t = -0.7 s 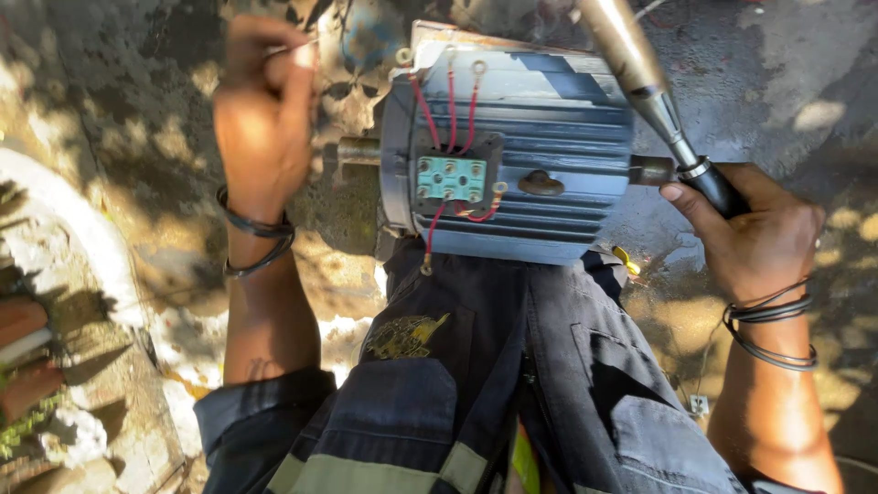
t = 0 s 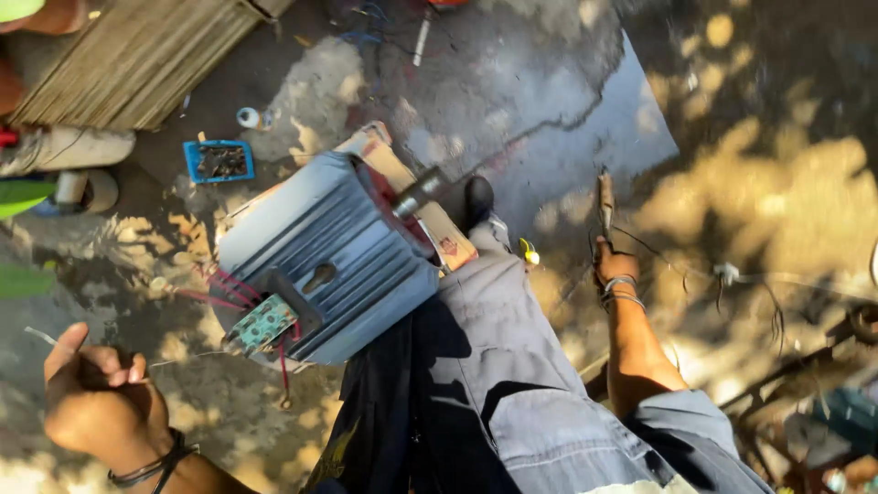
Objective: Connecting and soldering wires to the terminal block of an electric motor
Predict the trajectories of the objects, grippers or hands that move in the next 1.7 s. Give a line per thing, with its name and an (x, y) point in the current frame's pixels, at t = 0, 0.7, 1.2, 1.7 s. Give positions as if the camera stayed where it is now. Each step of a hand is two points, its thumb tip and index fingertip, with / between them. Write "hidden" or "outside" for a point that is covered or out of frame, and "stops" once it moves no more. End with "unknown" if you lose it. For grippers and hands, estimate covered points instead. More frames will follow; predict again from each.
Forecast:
large soldering iron with black handle: (605, 217) (643, 230) (614, 163) (413, 98)
thin silver solder wire: (110, 360) hidden hidden (137, 291)
right hand: (598, 239)/(606, 272) (614, 275)/(621, 289) (573, 235)/(589, 246) (456, 180)/(464, 194)

